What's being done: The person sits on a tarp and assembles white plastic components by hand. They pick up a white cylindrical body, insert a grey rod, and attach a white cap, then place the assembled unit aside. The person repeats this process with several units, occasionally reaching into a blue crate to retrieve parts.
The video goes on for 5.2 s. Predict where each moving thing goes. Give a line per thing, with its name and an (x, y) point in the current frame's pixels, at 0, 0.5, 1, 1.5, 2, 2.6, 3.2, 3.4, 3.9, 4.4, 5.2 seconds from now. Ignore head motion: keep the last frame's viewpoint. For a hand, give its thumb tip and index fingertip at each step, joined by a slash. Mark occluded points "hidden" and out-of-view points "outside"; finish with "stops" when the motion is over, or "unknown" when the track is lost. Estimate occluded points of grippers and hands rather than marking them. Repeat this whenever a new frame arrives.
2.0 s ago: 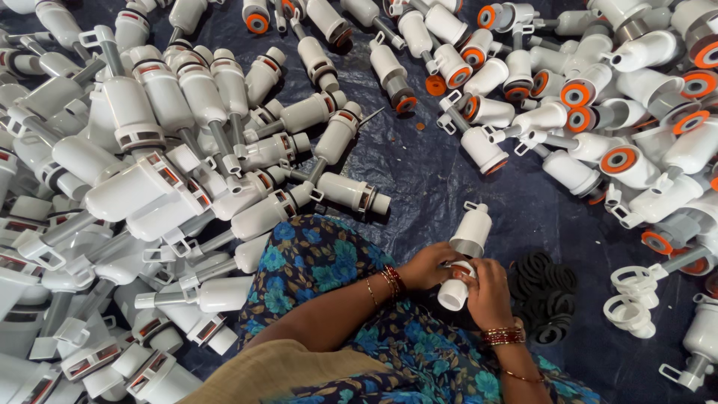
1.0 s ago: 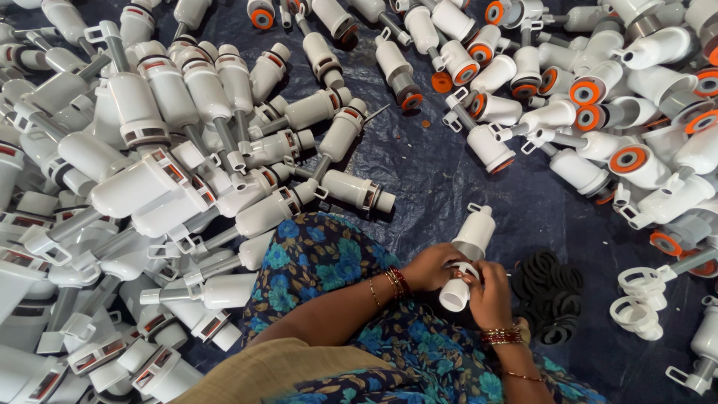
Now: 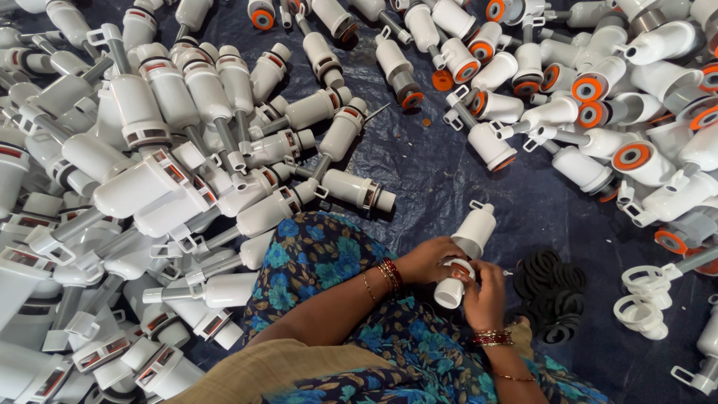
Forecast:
white cylindrical valve body with grey rod: (475, 231) (454, 244) (446, 244) (448, 230) (434, 228) (463, 222) stops
white slotted threaded cap: (452, 285) (426, 300) (457, 277) (481, 266) (479, 266) (464, 275) (466, 274) (467, 274) (466, 275) stops
left hand: (456, 274)/(465, 257) (431, 284)/(434, 278) (436, 268)/(430, 276) (438, 285)/(450, 278) (429, 285)/(435, 274) (453, 248)/(457, 241) (459, 260)/(462, 246) (460, 263)/(463, 246) (461, 261)/(464, 246) (459, 261)/(461, 244) (458, 268)/(463, 247)
right hand: (460, 274)/(472, 263) (434, 287)/(442, 280) (475, 270)/(472, 267) (503, 261)/(498, 260) (501, 261)/(494, 261) (485, 271)/(484, 261) (485, 270)/(485, 258) (485, 269)/(484, 258) (484, 270)/(482, 258) stops

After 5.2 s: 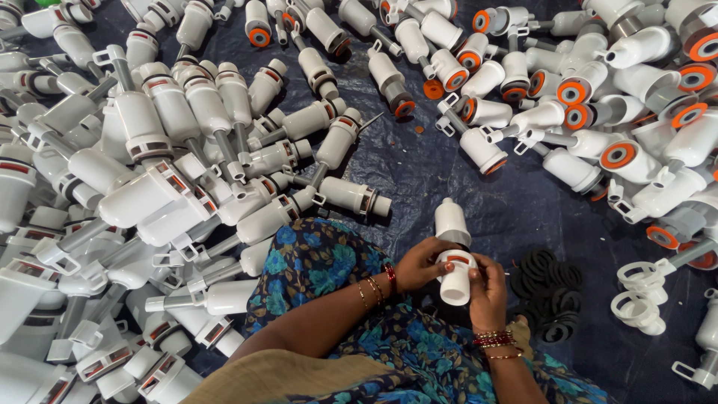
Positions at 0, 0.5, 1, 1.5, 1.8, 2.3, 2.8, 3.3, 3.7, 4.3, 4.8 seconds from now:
white cylindrical valve body with grey rod: (451, 223) (457, 223) (454, 226) (454, 229) (454, 233) (454, 226) (461, 227) (459, 225) (459, 220) (466, 222) (469, 227)
white slotted threaded cap: (455, 277) (451, 273) (451, 278) (445, 286) (448, 289) (453, 272) (454, 272) (454, 270) (453, 260) (454, 263) (452, 269)
left hand: (452, 267)/(456, 247) (450, 261)/(452, 245) (451, 265)/(453, 250) (450, 276)/(456, 259) (452, 277)/(454, 263) (447, 255)/(447, 244) (460, 300)/(448, 245) (458, 302)/(448, 244) (458, 293)/(446, 234) (455, 284)/(447, 236) (455, 304)/(460, 241)
right hand: (471, 267)/(472, 257) (461, 270)/(473, 258) (460, 271)/(470, 260) (452, 278)/(462, 264) (456, 277)/(463, 265) (470, 270)/(469, 260) (471, 271)/(478, 258) (468, 268)/(473, 253) (468, 266)/(472, 256) (468, 266)/(475, 255) (465, 271)/(472, 257)

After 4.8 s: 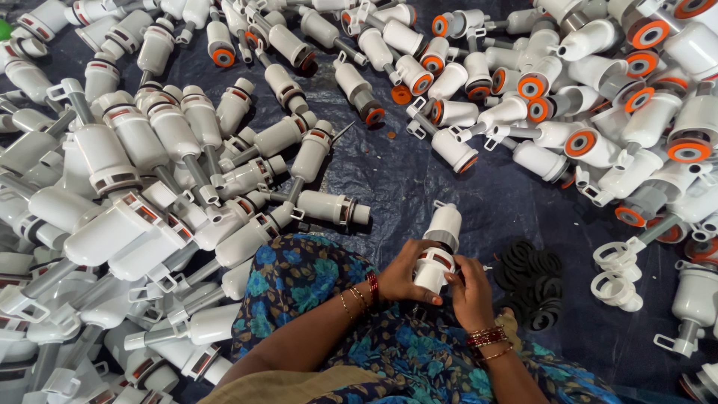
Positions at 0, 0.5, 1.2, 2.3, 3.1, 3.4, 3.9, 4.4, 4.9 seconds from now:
white cylindrical valve body with grey rod: (443, 228) (455, 245) (454, 262) (436, 279) (469, 299) (469, 312) (457, 351) (433, 358) (437, 338)
white slotted threaded cap: (432, 272) (427, 265) (410, 238) (411, 251) (447, 270) (449, 287) (435, 331) (408, 355) (405, 326)
left hand: (438, 306)/(436, 243) (424, 278)/(430, 240) (380, 213)/(422, 230) (427, 256)/(427, 243) (471, 286)/(451, 250) (476, 302)/(459, 271) (462, 351)/(449, 309) (444, 374)/(417, 324) (431, 335)/(404, 294)
right hand: (444, 272)/(450, 257) (446, 277)/(453, 251) (449, 282)/(463, 246) (424, 291)/(439, 253) (443, 306)/(472, 267) (439, 316)/(478, 279) (420, 356)/(451, 308) (387, 359)/(423, 311) (406, 352)/(446, 310)

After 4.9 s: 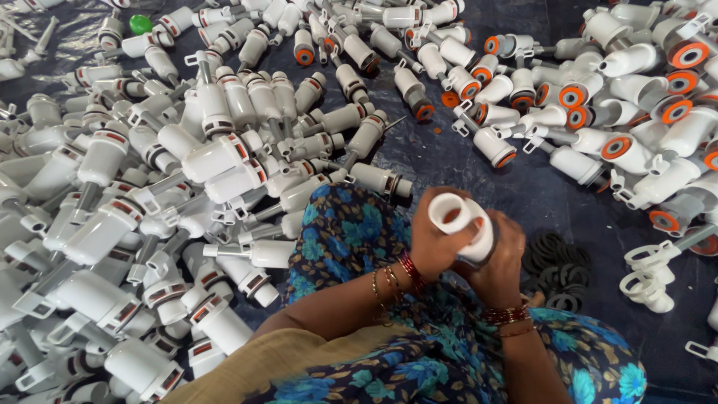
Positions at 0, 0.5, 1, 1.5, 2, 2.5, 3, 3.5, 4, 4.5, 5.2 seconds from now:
white cylindrical valve body with grey rod: (478, 245) (447, 209) (445, 207) (447, 208) (469, 217) (457, 215) (461, 220) (465, 219) (466, 219) (477, 208) (466, 229)
white slotted threaded cap: (457, 219) (411, 192) (411, 192) (420, 187) (450, 186) (442, 191) (446, 191) (449, 191) (452, 187) (466, 176) (462, 187)
left hand: (477, 224)/(459, 196) (435, 193)/(415, 173) (433, 194)/(415, 173) (442, 189)/(426, 168) (460, 190)/(456, 172) (455, 186)/(451, 184) (457, 189)/(456, 185) (459, 189)/(459, 187) (459, 186)/(456, 172) (465, 178)/(462, 164) (474, 199)/(477, 182)
right hand: (449, 258)/(490, 220) (454, 282)/(454, 278) (438, 273)/(445, 257) (487, 237)/(492, 232) (447, 240)/(470, 196) (447, 226)/(467, 192) (448, 226)/(471, 194) (452, 224)/(470, 195) (451, 227)/(476, 194) (456, 218)/(482, 183) (448, 231)/(468, 189)

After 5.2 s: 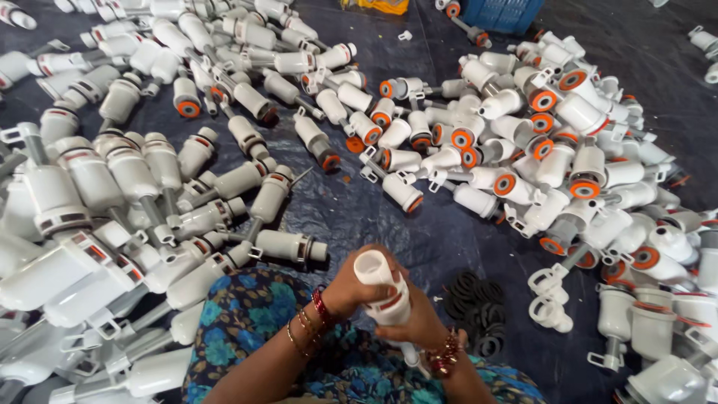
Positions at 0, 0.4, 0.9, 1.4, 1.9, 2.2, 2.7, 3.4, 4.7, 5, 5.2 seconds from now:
white cylindrical valve body with grey rod: (393, 311) (385, 295) (393, 323) (390, 296) (391, 311) (407, 320) (422, 295) (406, 284) (405, 286) (407, 290) (399, 294)
white slotted threaded cap: (378, 278) (368, 271) (376, 301) (374, 277) (377, 293) (388, 305) (406, 283) (391, 263) (384, 264) stops
left hand: (392, 292)/(393, 269) (386, 266)/(371, 254) (392, 321)/(393, 298) (398, 276)/(379, 258) (396, 299)/(387, 276) (406, 321)/(401, 293) (428, 302)/(412, 269) (406, 282)/(391, 243) (397, 265)/(386, 245) (389, 270)/(385, 249) (391, 278)/(389, 256)
right hand: (375, 318)/(387, 264) (362, 299)/(386, 263) (369, 330)/(373, 287) (363, 303)/(388, 268) (365, 314)/(390, 276) (378, 317)/(397, 284) (389, 309)/(401, 280) (377, 311)/(398, 272) (380, 296)/(415, 262) (381, 319)/(405, 263) (377, 319)/(396, 260)

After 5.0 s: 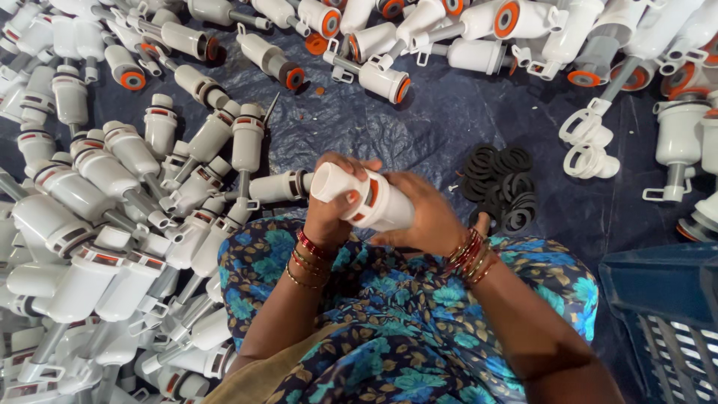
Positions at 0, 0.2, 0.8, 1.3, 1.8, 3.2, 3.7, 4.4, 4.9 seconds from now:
white cylindrical valve body with grey rod: (390, 208) (383, 214) (362, 192) (365, 202) (366, 208) (374, 198) (370, 196) (366, 196) (348, 188)
white slotted threaded cap: (349, 192) (350, 194) (338, 176) (325, 186) (324, 184) (304, 181) (302, 167) (292, 163) (266, 178)
left hand: (359, 196)/(350, 171) (364, 203)/(358, 178) (341, 161)/(329, 160) (327, 176)/(326, 165) (319, 170)/(323, 166) (284, 164)/(298, 163) (349, 178)/(365, 176) (323, 173)/(335, 163) (291, 166)/(301, 162)
right hand: (373, 244)/(385, 175) (370, 244)/(375, 174) (350, 214)/(365, 176) (365, 227)/(369, 181) (362, 221)/(368, 190) (390, 216)/(379, 175) (373, 218)/(376, 173) (371, 223)/(376, 176) (378, 226)/(373, 176)

